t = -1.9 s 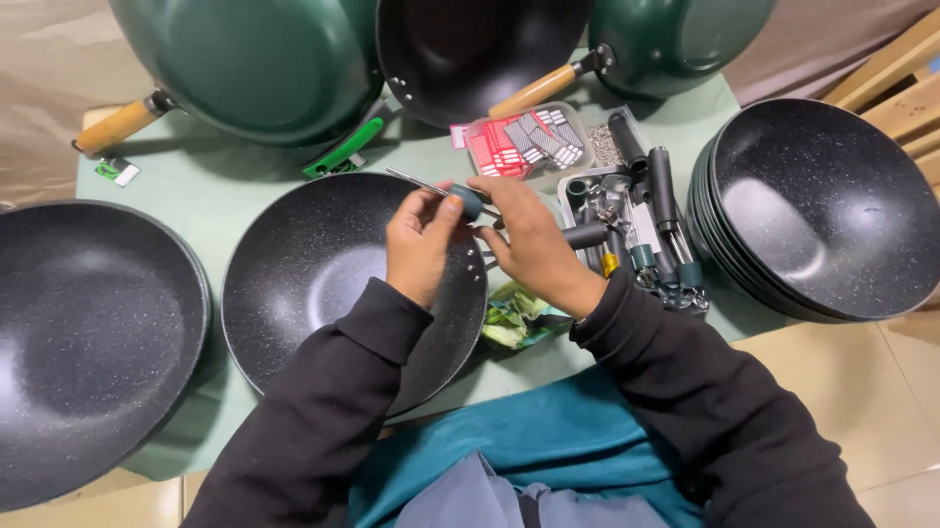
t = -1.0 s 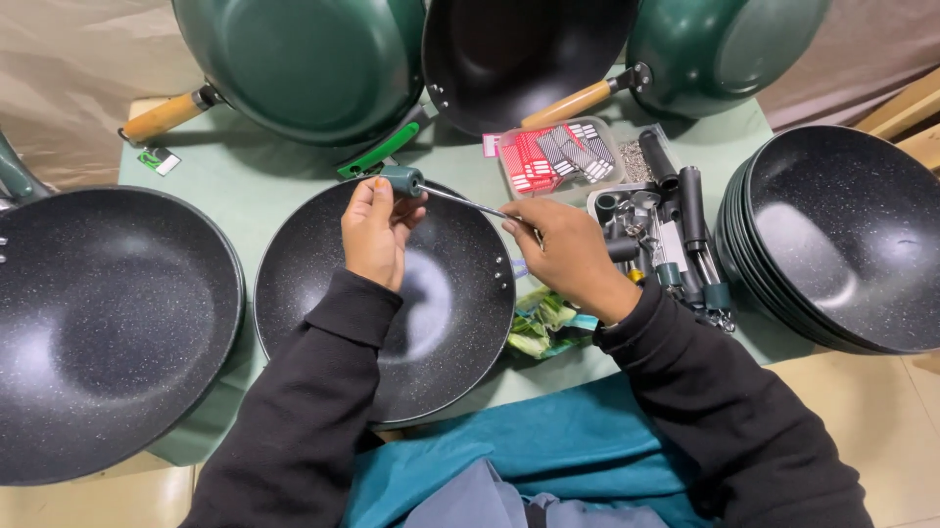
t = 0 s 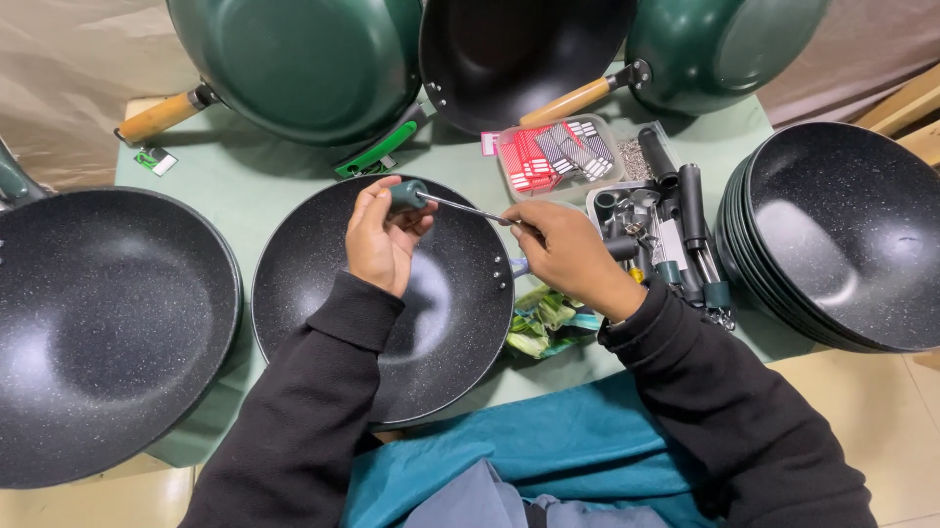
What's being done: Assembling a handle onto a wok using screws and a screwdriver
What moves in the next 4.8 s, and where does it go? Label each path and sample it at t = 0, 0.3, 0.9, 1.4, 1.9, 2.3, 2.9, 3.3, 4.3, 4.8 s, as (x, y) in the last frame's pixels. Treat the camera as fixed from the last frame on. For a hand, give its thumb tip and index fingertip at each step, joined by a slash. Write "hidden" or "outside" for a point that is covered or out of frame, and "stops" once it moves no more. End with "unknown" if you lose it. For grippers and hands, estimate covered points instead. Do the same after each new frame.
dark green handle end cap: (407, 195) (405, 235) (426, 268) (448, 275) (401, 235) (414, 226) (434, 241) (386, 197) (461, 219) (476, 238)
long metal eye bolt: (472, 210) (468, 214) (493, 230) (505, 219) (465, 209) (442, 217) (448, 216) (455, 209) (441, 210) (432, 208)
left hand: (384, 191)/(397, 181) (399, 182)/(405, 183) (437, 233)/(439, 234) (455, 243)/(462, 248) (405, 194)/(404, 186) (451, 210)/(436, 184) (438, 203)/(450, 189) (369, 190)/(378, 174) (476, 234)/(434, 192) (428, 198)/(448, 198)
right hand: (516, 225)/(501, 217) (510, 231)/(496, 220) (545, 194)/(536, 179) (539, 186)/(536, 168) (530, 223)/(508, 205) (493, 253)/(473, 218) (490, 241)/(479, 241) (507, 229)/(494, 231) (487, 253)/(479, 226) (475, 262)/(471, 232)

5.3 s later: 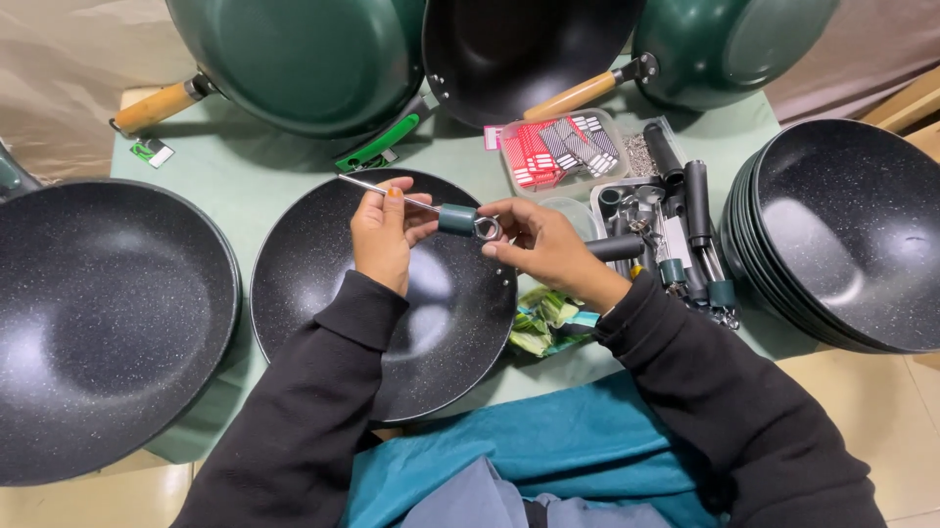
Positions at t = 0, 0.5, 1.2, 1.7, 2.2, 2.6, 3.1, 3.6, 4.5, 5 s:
dark green handle end cap: (457, 220) (462, 212) (419, 201) (525, 223) (648, 211) (748, 246) (733, 254) (642, 240) (649, 235) (645, 241)
long metal eye bolt: (419, 204) (434, 208) (458, 208) (486, 197) (605, 200) (695, 236) (690, 249) hidden hidden (674, 247)
left hand: (393, 188)/(409, 182) (414, 203)/(384, 198) (384, 191)/(386, 186) (456, 163)/(451, 154) (547, 215)/(542, 186) (530, 256)/(527, 223) (522, 274)/(523, 241) (518, 272)/(518, 251) stops
right hand: (488, 252)/(483, 210) (505, 220)/(491, 200) (520, 225)/(507, 206) (510, 239)/(505, 205) (628, 220)/(624, 192) (730, 260)/(734, 237) (716, 270)/(722, 241) (632, 257)/(630, 228) (640, 261)/(639, 212) (643, 259)/(637, 226)

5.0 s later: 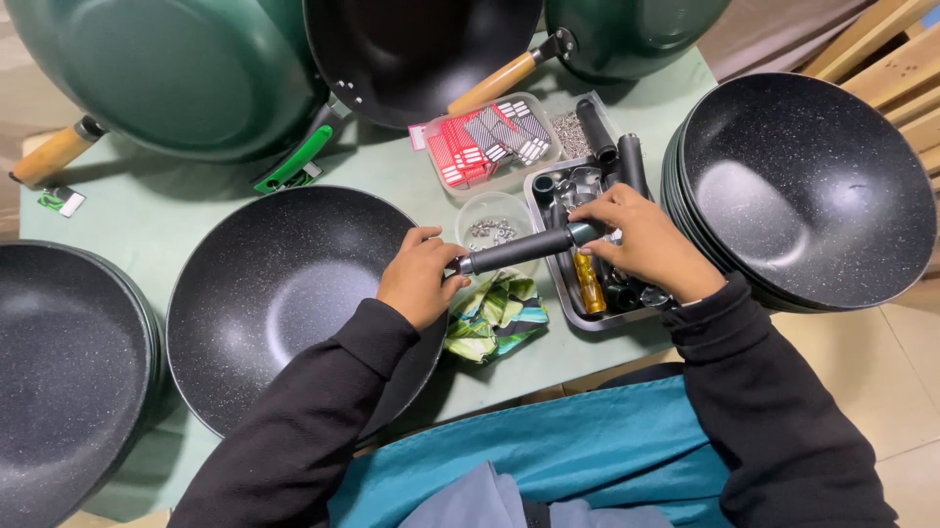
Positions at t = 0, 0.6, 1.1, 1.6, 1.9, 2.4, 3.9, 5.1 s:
right hand: (585, 250)/(574, 217) (571, 246)/(565, 218) (570, 251)/(569, 215) (571, 249)/(575, 218) (578, 258)/(576, 213) (574, 257)/(576, 218) (573, 236)/(571, 220) (571, 230)/(572, 227)

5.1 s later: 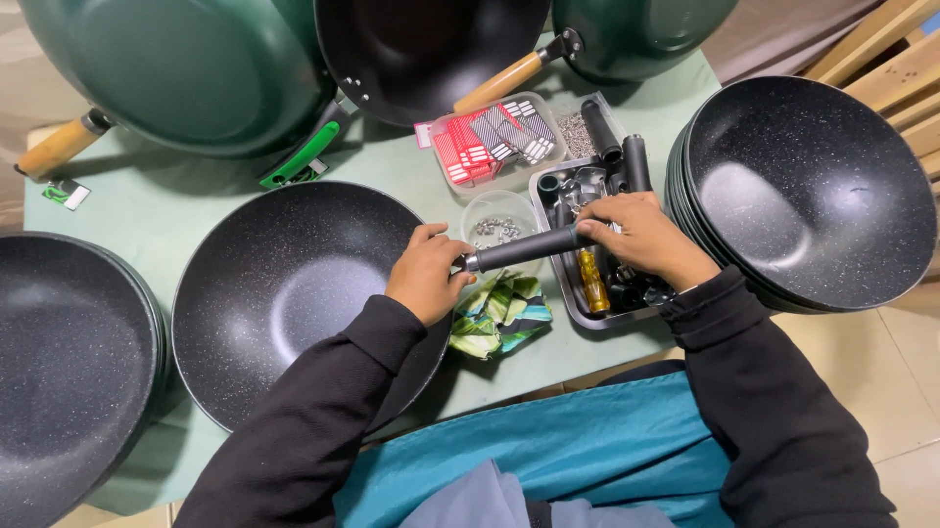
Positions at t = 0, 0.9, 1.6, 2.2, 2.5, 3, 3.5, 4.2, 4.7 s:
right hand: (576, 227)/(576, 225) (584, 241)/(582, 213) (584, 237)/(579, 210) (584, 240)/(586, 209) (582, 229)/(580, 209) (587, 230)/(581, 208) (586, 236)/(584, 207) (608, 232)/(594, 192) (609, 224)/(597, 205)

